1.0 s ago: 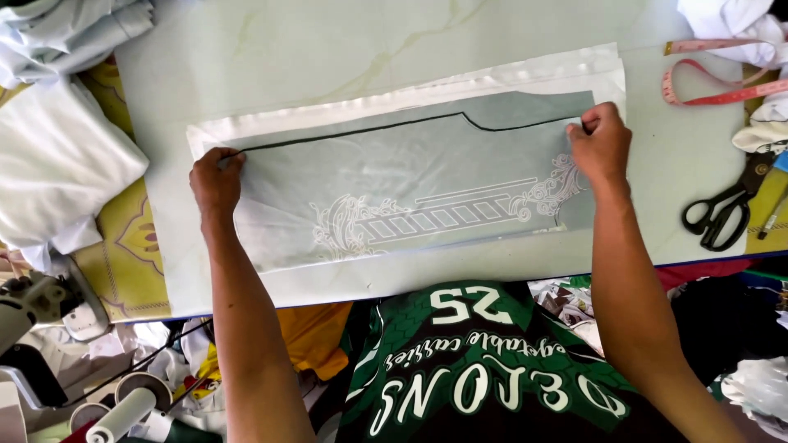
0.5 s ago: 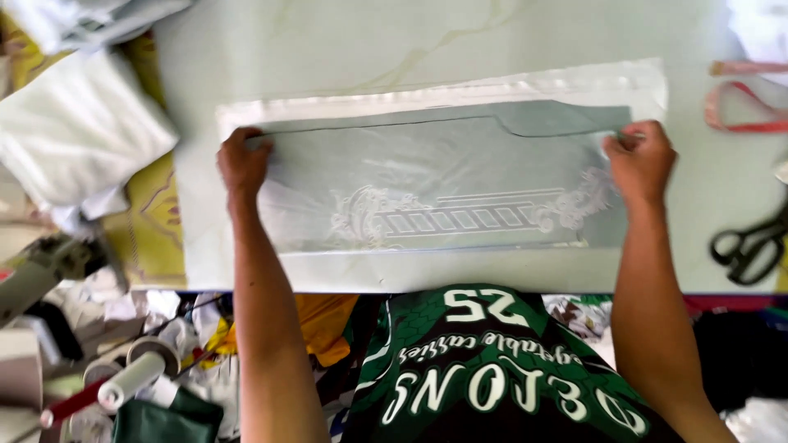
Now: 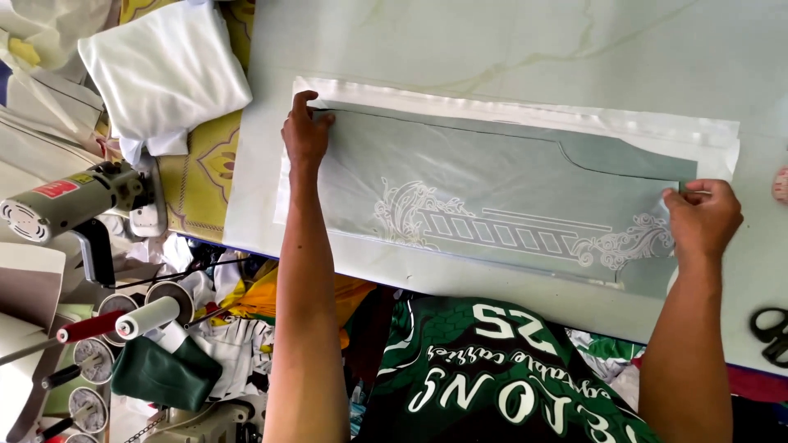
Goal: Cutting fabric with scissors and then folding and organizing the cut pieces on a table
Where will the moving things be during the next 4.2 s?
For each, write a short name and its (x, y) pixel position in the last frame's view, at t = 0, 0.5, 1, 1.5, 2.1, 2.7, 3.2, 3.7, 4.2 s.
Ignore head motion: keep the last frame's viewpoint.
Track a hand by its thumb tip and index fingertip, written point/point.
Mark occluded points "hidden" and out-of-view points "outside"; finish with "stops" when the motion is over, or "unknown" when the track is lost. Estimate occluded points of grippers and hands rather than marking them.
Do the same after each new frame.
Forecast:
clear plastic pattern sheet with black outline: (492, 199) (487, 194) (489, 190) (467, 201) (472, 195) (471, 199) (459, 202) (461, 203) (467, 206)
left hand: (327, 120)/(315, 99) (288, 170)/(279, 164) (309, 218)/(304, 217) (307, 220)/(295, 214) (304, 222)/(297, 218) (307, 221)/(302, 213) (316, 223)/(305, 216) stops
right hand: (669, 192)/(686, 189) (682, 241)/(697, 241) (641, 278)/(651, 277) (635, 286)/(643, 289) (607, 271)/(622, 272) (619, 279)/(634, 273) (661, 246)/(668, 251) (673, 255)/(682, 252) (709, 264)/(698, 258)

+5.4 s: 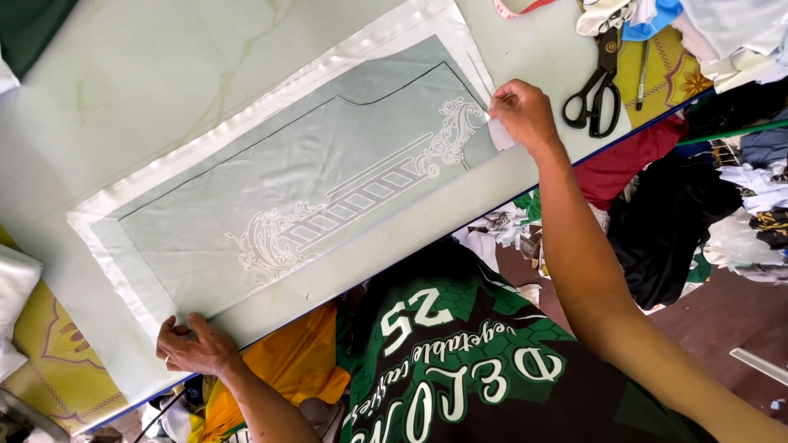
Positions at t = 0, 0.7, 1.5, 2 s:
clear plastic pattern sheet with black outline: (314, 201) (314, 200) (319, 185) (305, 189)
right hand: (497, 105)/(492, 104) (491, 112)/(497, 107) (460, 165)/(472, 162) (452, 167)/(464, 161)

